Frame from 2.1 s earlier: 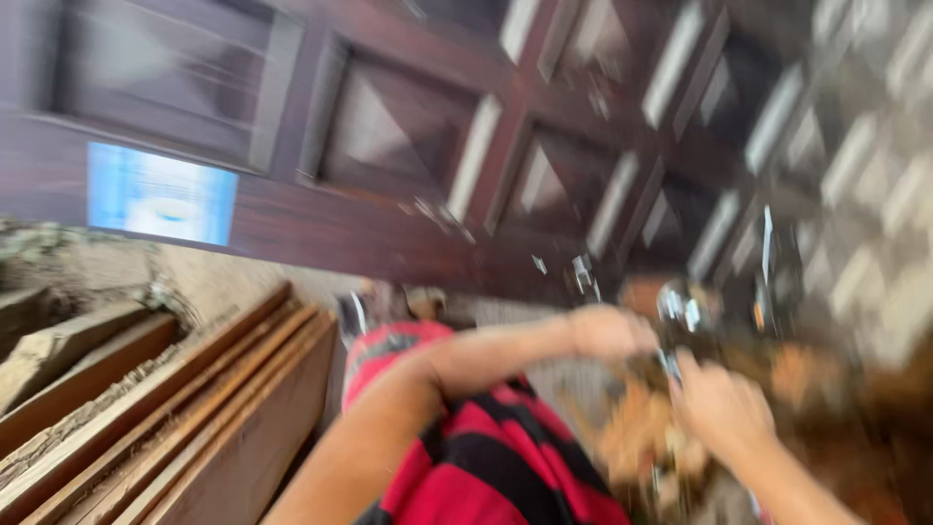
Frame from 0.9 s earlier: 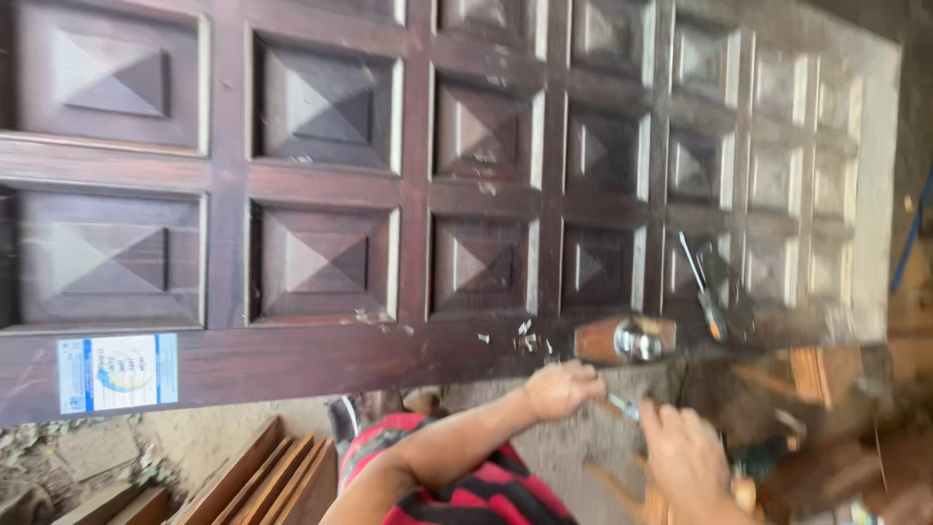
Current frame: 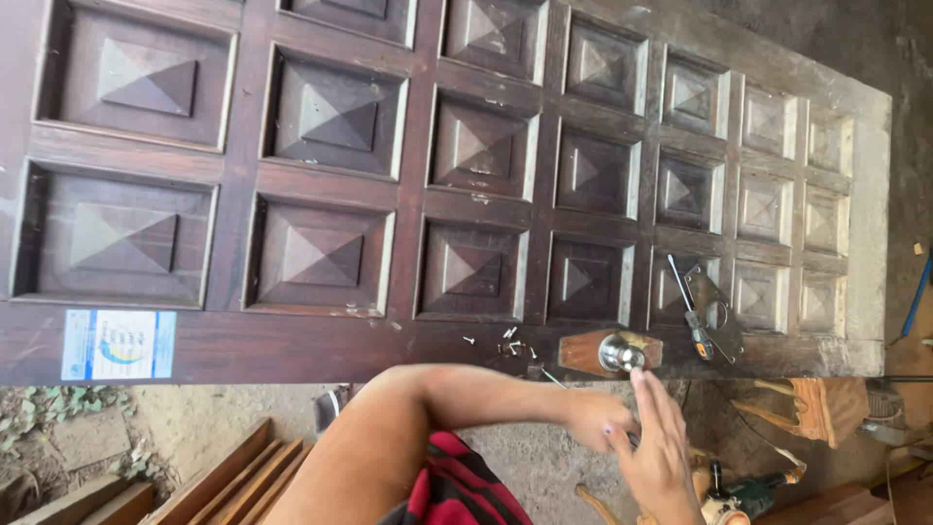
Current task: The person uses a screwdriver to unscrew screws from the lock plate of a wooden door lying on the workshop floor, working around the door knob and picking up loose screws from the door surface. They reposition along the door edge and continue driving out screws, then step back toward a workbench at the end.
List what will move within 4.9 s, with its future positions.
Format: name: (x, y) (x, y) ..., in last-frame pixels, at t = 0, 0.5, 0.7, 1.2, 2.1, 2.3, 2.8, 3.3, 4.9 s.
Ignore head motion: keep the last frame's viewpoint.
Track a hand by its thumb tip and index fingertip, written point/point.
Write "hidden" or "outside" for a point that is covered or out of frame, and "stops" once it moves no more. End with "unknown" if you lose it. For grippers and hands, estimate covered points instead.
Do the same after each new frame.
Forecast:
long screwdriver with black and clear blue handle: (595, 408) (587, 404) (585, 402) (596, 440) (608, 426) (609, 429) (609, 431) (611, 424) (644, 506)
left hand: (622, 456)/(630, 442) (611, 453)/(619, 441) (613, 437)/(625, 418) (524, 380)/(540, 371) (548, 394)/(559, 387) (550, 395)/(560, 387) (556, 400)/(572, 395) (560, 396)/(571, 390) (531, 379)/(534, 367)
right hand: (610, 419)/(646, 367) (599, 409)/(641, 359) (594, 400)/(642, 355) (599, 455)/(607, 454) (615, 432)/(617, 423) (618, 441)/(629, 442) (612, 443)/(618, 434) (624, 444)/(627, 415) outside/(646, 521)

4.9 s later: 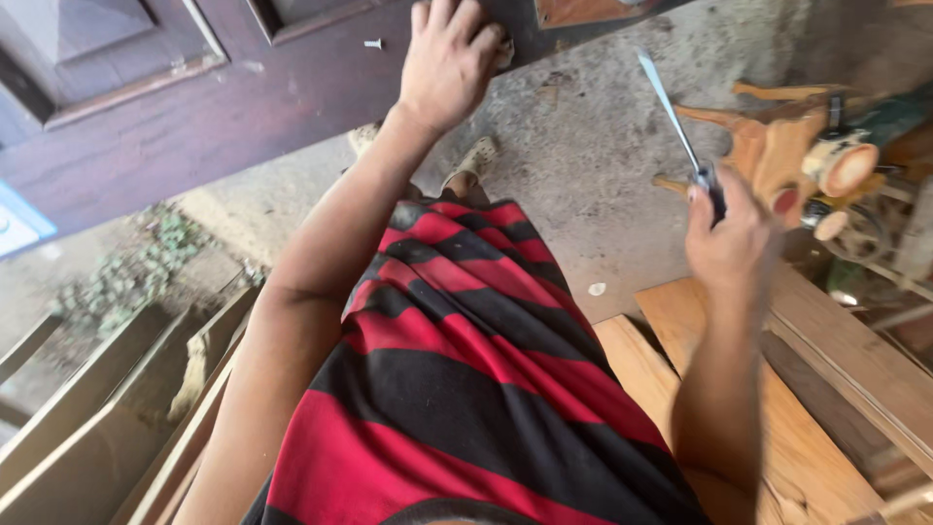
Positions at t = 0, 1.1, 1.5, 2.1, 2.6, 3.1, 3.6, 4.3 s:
long screwdriver with black and clear blue handle: (698, 169) (626, 195) (592, 193) (611, 164) (625, 154) (603, 128) (603, 120) (613, 117)
right hand: (687, 196)/(701, 186) (612, 195)/(611, 203) (587, 203)/(588, 206) (613, 192)/(625, 167) (636, 180)/(650, 147) (608, 154)/(620, 115) (606, 140)/(617, 103) (627, 137)/(625, 112)

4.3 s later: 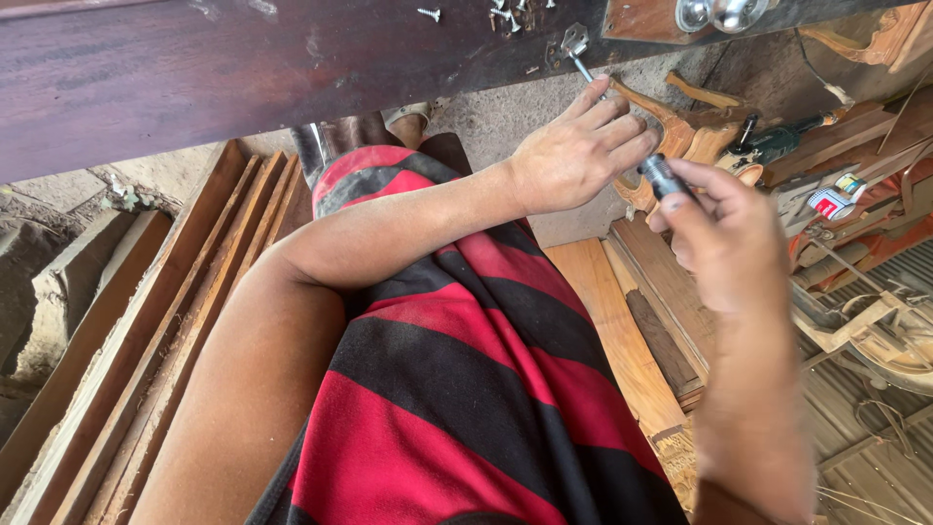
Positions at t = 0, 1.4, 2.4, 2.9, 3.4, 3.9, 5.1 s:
long screwdriver with black and clear blue handle: (649, 163) (673, 135) (707, 120) (645, 110) (657, 107) (657, 96) hidden
left hand: (622, 161)/(652, 131) (635, 128)/(669, 97) (643, 118)/(663, 92) (616, 142)/(661, 96) (681, 132)/(689, 98) (724, 143)/(748, 107) (683, 156)/(692, 137)
right hand: (666, 195)/(662, 163) (697, 161)/(698, 123) (727, 163)/(730, 124) (691, 94)/(784, 13) (647, 122)/outside (677, 132)/outside (616, 122)/outside

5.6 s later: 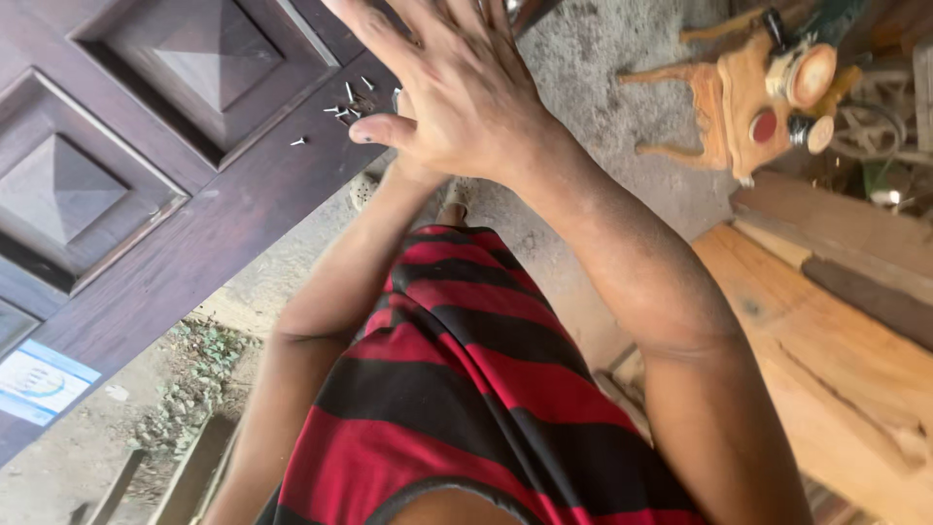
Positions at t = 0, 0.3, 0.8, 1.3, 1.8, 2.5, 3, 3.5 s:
left hand: (475, 106)/(497, 76) (509, 111)/(534, 85) (480, 119)/(502, 56) (442, 133)/(465, 80) (420, 107)/(438, 80) (440, 98)/(433, 88) (444, 87)/(425, 83) (442, 90)/(418, 72)
right hand: (355, 134)/outside (382, 175)/(345, 16) (364, 174)/(302, 32) (372, 130)/outside (378, 103)/outside (475, 79)/(468, 69) (490, 62)/(490, 55) (478, 68)/(451, 40)

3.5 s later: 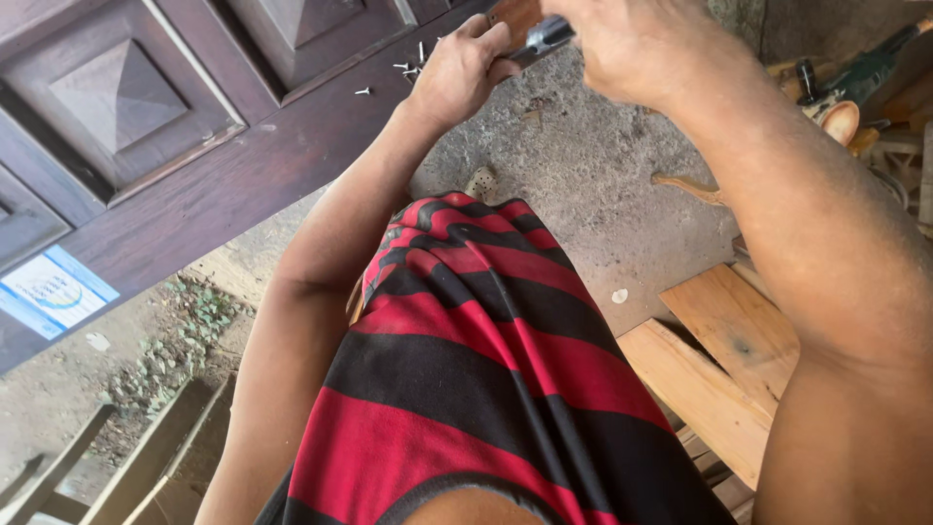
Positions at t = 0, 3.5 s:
long screwdriver with black and clear blue handle: (535, 42) (541, 65)
left hand: (517, 69)/(499, 47) (440, 64)/(449, 65)
right hand: (572, 44)/(551, 13) (574, 76)/(578, 72)

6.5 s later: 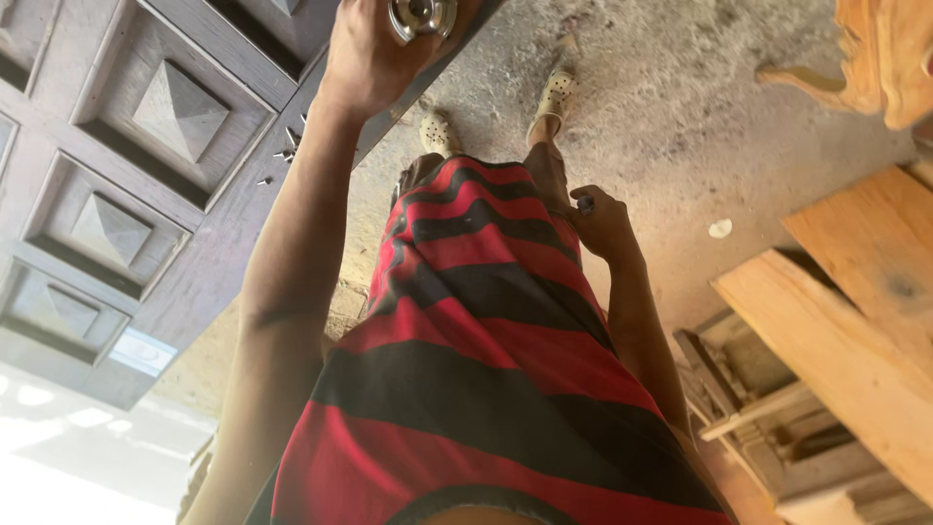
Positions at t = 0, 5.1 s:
left hand: (433, 39)/outside (396, 51)/(378, 42)
right hand: (562, 207)/(574, 191) outside

